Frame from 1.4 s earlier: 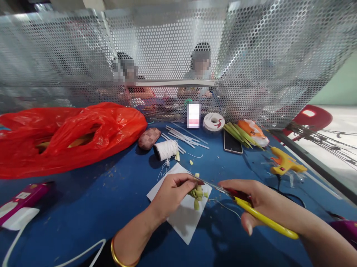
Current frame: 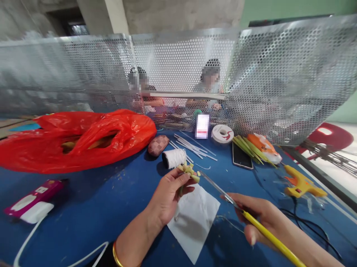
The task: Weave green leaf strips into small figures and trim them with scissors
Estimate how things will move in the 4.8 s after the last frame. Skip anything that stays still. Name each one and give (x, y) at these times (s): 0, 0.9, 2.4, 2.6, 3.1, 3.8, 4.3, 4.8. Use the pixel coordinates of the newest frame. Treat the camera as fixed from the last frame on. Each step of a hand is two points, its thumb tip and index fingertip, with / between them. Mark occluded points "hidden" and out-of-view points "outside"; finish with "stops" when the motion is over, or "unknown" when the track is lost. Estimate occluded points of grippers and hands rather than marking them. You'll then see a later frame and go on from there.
scissors with red and yellow handles: (241, 211) (234, 215) (233, 220) (233, 220) (231, 219) (229, 219) (229, 219) (233, 215)
woven green leaf figure: (189, 174) (180, 168) (183, 170) (183, 170) (182, 170) (182, 169) stops
left hand: (191, 173)/(192, 170) (184, 168)/(183, 165) (185, 170)/(186, 165) (185, 170)/(186, 165) (185, 171)/(186, 165) (184, 169)/(184, 164) stops
right hand: (246, 239)/(219, 205) (225, 234)/(215, 208) (243, 244)/(210, 218) (242, 241)/(211, 218) (236, 243)/(207, 213) (232, 245)/(207, 215) (219, 241)/(211, 216) (225, 243)/(216, 209)

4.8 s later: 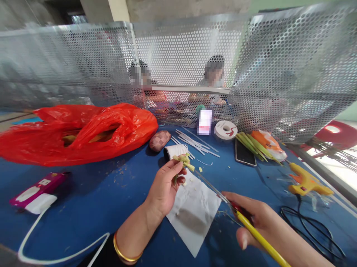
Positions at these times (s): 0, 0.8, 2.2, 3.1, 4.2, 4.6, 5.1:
scissors with red and yellow handles: (236, 211) (238, 197) (246, 206) (240, 209) (239, 211) stops
woven green leaf figure: (184, 162) (223, 225) (189, 169) stops
left hand: (186, 162)/(185, 159) (224, 227)/(218, 204) (193, 170)/(193, 168) (195, 173)/(195, 172) (193, 171)/(193, 170) stops
right hand: (227, 239)/(218, 204) (225, 210)/(218, 189) (234, 222)/(228, 190) (231, 223)/(225, 192) (228, 225)/(222, 198) (229, 220)/(222, 198) (226, 222)/(221, 196)

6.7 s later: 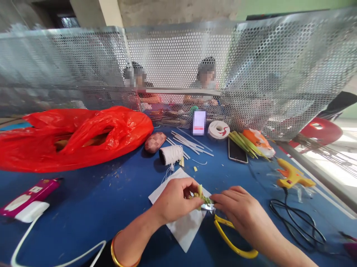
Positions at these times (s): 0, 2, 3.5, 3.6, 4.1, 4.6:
woven green leaf figure: (202, 197) (335, 157) (201, 184) (201, 185) (205, 193) (209, 187)
left hand: (204, 203)/(202, 201) (208, 197)/(207, 196) (201, 182)/(198, 185) (202, 183)/(199, 184) (209, 193)/(205, 189) (213, 198)/(211, 189)
right hand: (217, 203)/(210, 203) (293, 173)/(292, 172) (206, 197)/(204, 205) (205, 199)/(202, 202) (214, 189)/(212, 193) (221, 185)/(219, 189)

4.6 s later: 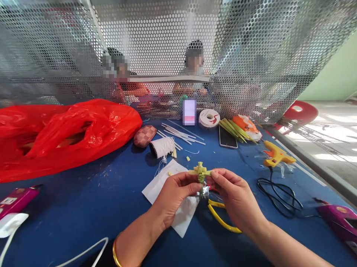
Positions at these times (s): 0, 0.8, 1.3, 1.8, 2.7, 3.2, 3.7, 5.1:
woven green leaf figure: (200, 175) (196, 172) (193, 169) (192, 169) (192, 169) (191, 169) (198, 173) (201, 178)
left hand: (205, 185)/(203, 177) (200, 176)/(200, 173) (198, 175)/(198, 170) (197, 174)/(195, 170) (196, 174)/(195, 170) (196, 174)/(195, 170) (203, 179)/(201, 175) (197, 175)/(196, 176)
right hand: (212, 172)/(210, 176) (210, 174)/(207, 174) (209, 176)/(205, 173) (209, 177)/(204, 173) (210, 177)/(205, 170) (211, 175)/(205, 170) (210, 171)/(207, 170) (205, 173)/(203, 175)

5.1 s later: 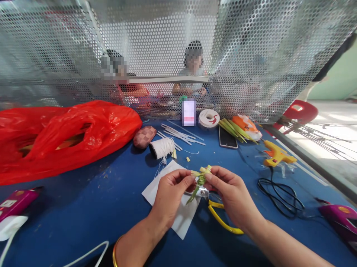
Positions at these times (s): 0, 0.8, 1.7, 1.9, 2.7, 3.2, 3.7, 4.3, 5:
woven green leaf figure: (201, 179) (201, 175) (192, 169) (194, 174) (192, 179) (192, 180) (193, 179) (196, 187) (196, 187)
left hand: (197, 175)/(196, 177) (205, 180)/(202, 176) (195, 173)/(195, 172) (200, 178)/(199, 175) (204, 183)/(198, 181) (203, 182)/(199, 182) (199, 179)/(199, 180) (201, 181)/(199, 184) (201, 179)/(197, 181)
right hand: (205, 173)/(203, 176) (205, 174)/(203, 171) (207, 173)/(205, 172) (207, 173)/(206, 176) (206, 180)/(207, 184) (206, 182)/(206, 187) (203, 178)/(204, 181) (201, 180)/(202, 185) (201, 179)/(201, 184)

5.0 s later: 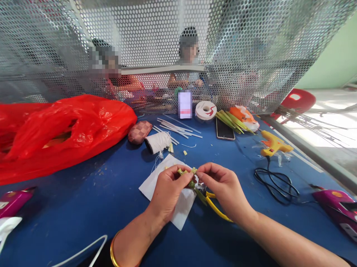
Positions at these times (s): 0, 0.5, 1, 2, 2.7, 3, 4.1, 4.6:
woven green leaf figure: (192, 180) (192, 180) (192, 183) (193, 180) (187, 169) (194, 160) (197, 167) (199, 179)
left hand: (196, 172)/(193, 174) (196, 172)/(193, 174) (196, 173)/(194, 176) (196, 173)/(195, 175) (188, 163)/(190, 163) (172, 155)/(184, 155) (193, 169)/(190, 169) (199, 175)/(196, 176)
right hand: (196, 172)/(197, 177) (196, 173)/(197, 175) (196, 172)/(197, 176) (198, 169)/(197, 174) (189, 179)/(195, 176) (204, 168)/(204, 167) (196, 177)/(202, 176) (210, 173)/(206, 169)

